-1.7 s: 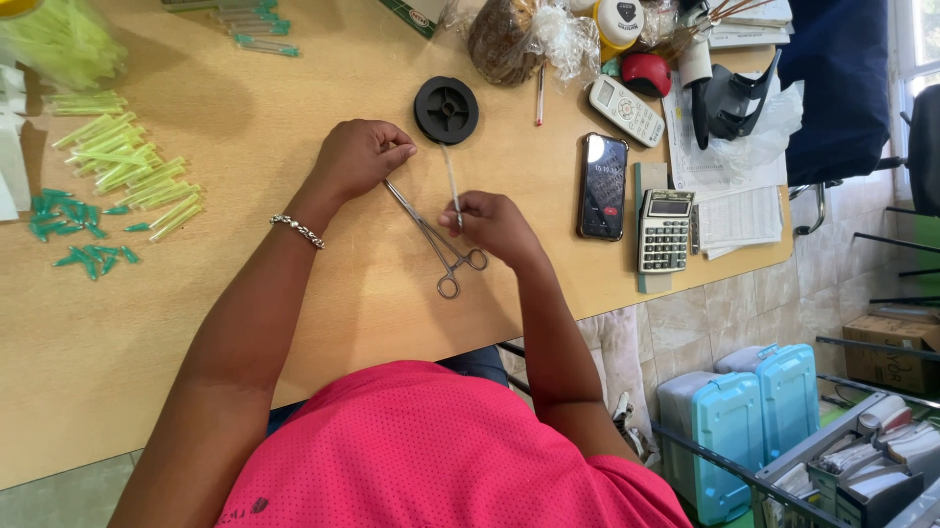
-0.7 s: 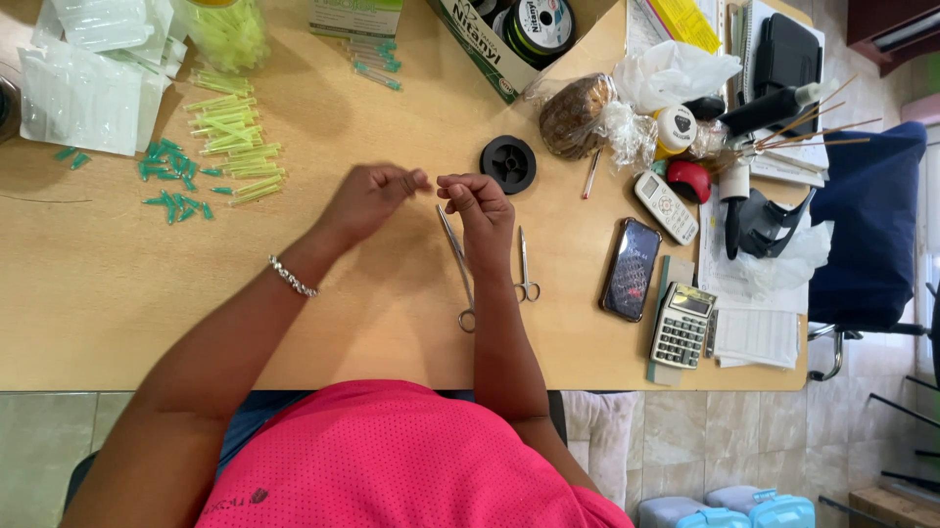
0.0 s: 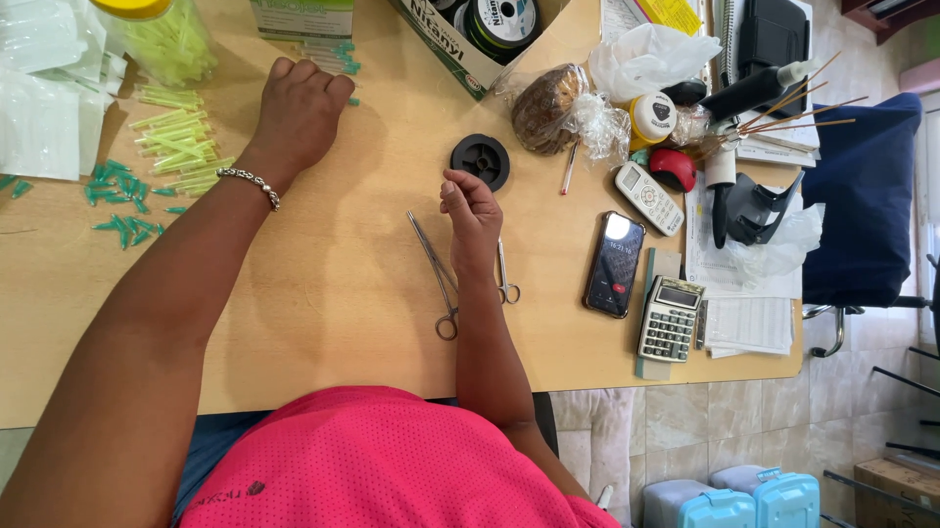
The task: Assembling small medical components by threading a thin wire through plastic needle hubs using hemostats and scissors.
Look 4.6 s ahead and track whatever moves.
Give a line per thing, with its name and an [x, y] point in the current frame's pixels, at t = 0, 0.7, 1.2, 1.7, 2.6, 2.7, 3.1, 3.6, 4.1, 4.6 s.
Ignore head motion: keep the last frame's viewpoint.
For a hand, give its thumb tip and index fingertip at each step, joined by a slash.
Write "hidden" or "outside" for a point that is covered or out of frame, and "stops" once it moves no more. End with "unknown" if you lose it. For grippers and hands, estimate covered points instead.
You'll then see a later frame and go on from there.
needle with green hub: hidden [405, 202] [411, 202] [364, 201] [316, 195] [316, 193] [320, 197] [322, 201] [326, 203] [294, 184]
thin yellowish thread: hidden hidden hidden hidden [354, 229] [354, 227] [359, 228] [358, 229] [350, 234] [344, 245]
left hand: [323, 98]/[337, 96] [392, 203]/[398, 201] [343, 176]/[343, 173] [364, 209]/[371, 194] [319, 199]/[324, 184] [319, 197]/[326, 182] [324, 201]/[330, 186] [327, 205]/[333, 192] [332, 208]/[338, 192] [301, 189]/[299, 165]
right hand: [448, 185]/[447, 175] [420, 195]/[418, 190] [425, 197]/[419, 194] [387, 219]/[392, 206] [365, 232]/[367, 231] [365, 234]/[366, 234] [370, 232]/[371, 235] [371, 232]/[371, 235] [358, 237]/[377, 225] [355, 242]/[364, 234]

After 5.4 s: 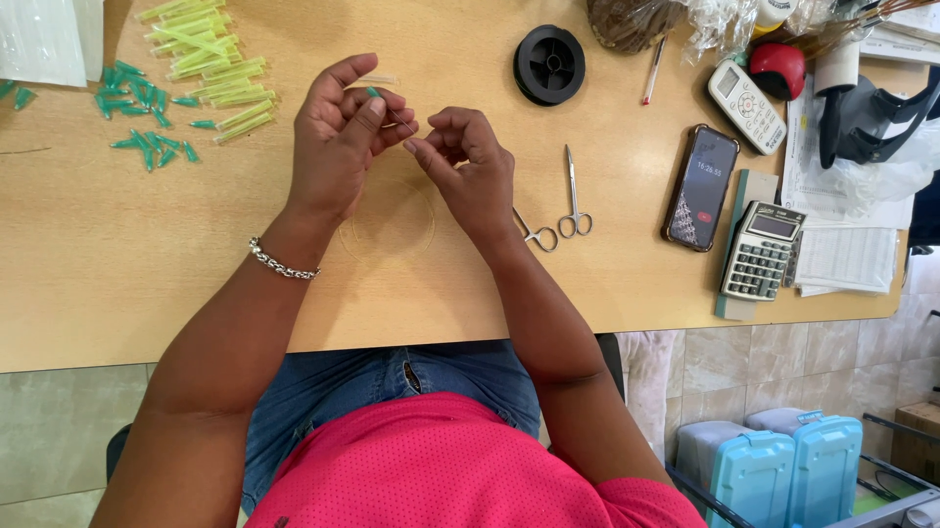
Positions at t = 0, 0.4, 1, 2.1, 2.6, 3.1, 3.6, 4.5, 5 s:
needle with green hub: [374, 95] [338, 71] [374, 94] [421, 144] [425, 149] stops
thin yellowish thread: [417, 176] [400, 164] [402, 170] [430, 112] [454, 107] [444, 117] [448, 117] [493, 101] [480, 98]
left hand: [380, 100]/[373, 63] [349, 77]/[331, 39] [380, 102]/[339, 40] [422, 154]/[422, 141] [425, 158]/[427, 146] stops
right hand: [410, 145]/[433, 126] [405, 151]/[431, 126] [400, 158]/[430, 127] [464, 118]/[462, 108] [562, 81]/[559, 73] [465, 114]/[463, 115] [469, 112]/[468, 109] [456, 119]/[454, 112] [441, 130]/[434, 125]

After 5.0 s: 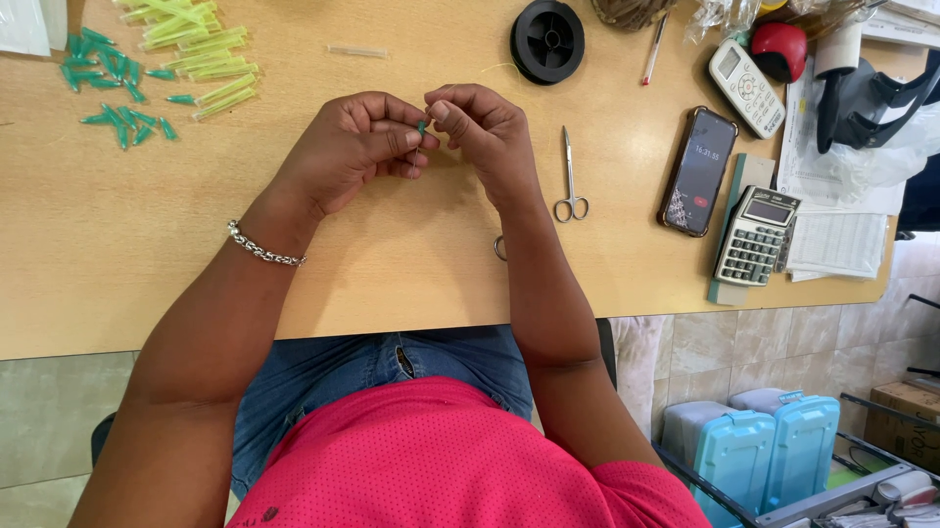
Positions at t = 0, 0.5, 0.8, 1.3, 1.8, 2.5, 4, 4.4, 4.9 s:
long steel hemostat: [499, 245] [499, 245] [499, 245] [507, 214] [521, 232] [527, 257] [550, 126] stops
needle with green hub: [420, 129] [313, 35] [315, 45] [331, 62] [344, 67] [363, 76] [411, 101] stops
thin yellowish thread: [477, 73] [300, 7] [290, 7] [295, 48] [305, 50] [322, 64] [368, 83] stops
left hand: [420, 139]/[423, 126] [320, 50]/[314, 31] [316, 55]/[307, 35] [331, 70]/[318, 51] [345, 76]/[324, 54] [363, 89]/[346, 69] [361, 73]/[399, 67] stops
right hand: [436, 107]/[428, 101] [516, 135]/[491, 104] [517, 211]/[524, 181] [517, 273]/[548, 230] [531, 290]/[551, 266] [473, 281]/[521, 258] [431, 109]/[478, 113] stops

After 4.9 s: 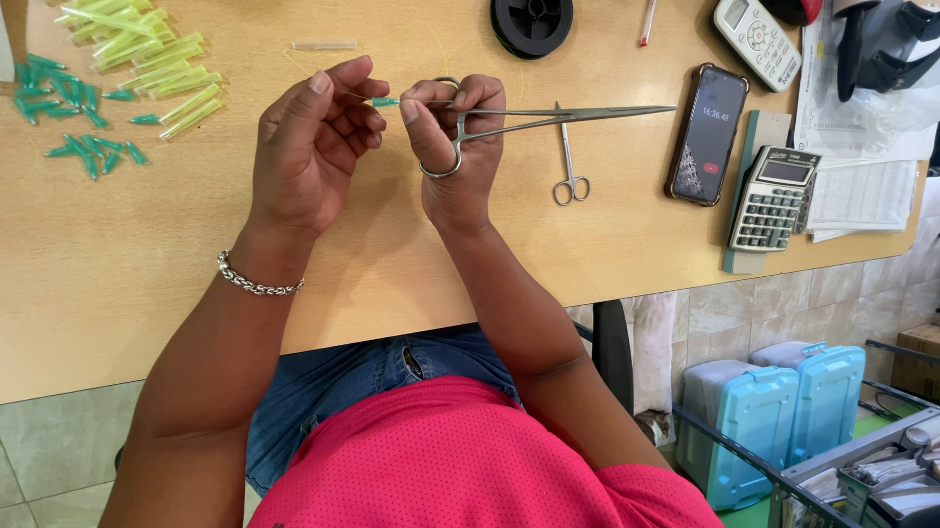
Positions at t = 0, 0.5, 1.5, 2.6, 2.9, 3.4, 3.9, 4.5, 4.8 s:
long steel hemostat: [540, 117] [541, 118] [503, 91] [388, 162] [388, 159] [388, 163] [382, 162] [393, 174] [410, 212]
needle with green hub: [388, 101] [389, 102] [355, 80] [365, 86] [367, 86] [367, 89] [369, 89] [374, 94] [295, 41]
thin yellowish thread: [341, 89] [341, 90] [292, 76] [303, 83] [305, 85] [304, 89] [300, 90] [319, 94] hidden
left hand: [325, 80]/[368, 65] [322, 77]/[366, 64] [343, 85]/[347, 79] [355, 90]/[355, 89] [355, 92]/[356, 90] [352, 93]/[367, 94] [355, 93]/[354, 104] [360, 98]/[370, 99] [283, 49]/[299, 43]
right hand: [409, 108]/[462, 108] [410, 107]/[462, 107] [413, 182]/[429, 159] [374, 265]/[403, 250] [372, 259]/[405, 250] [376, 263]/[404, 260] [353, 260]/[395, 256] [374, 280]/[403, 258] [427, 295]/[450, 237]

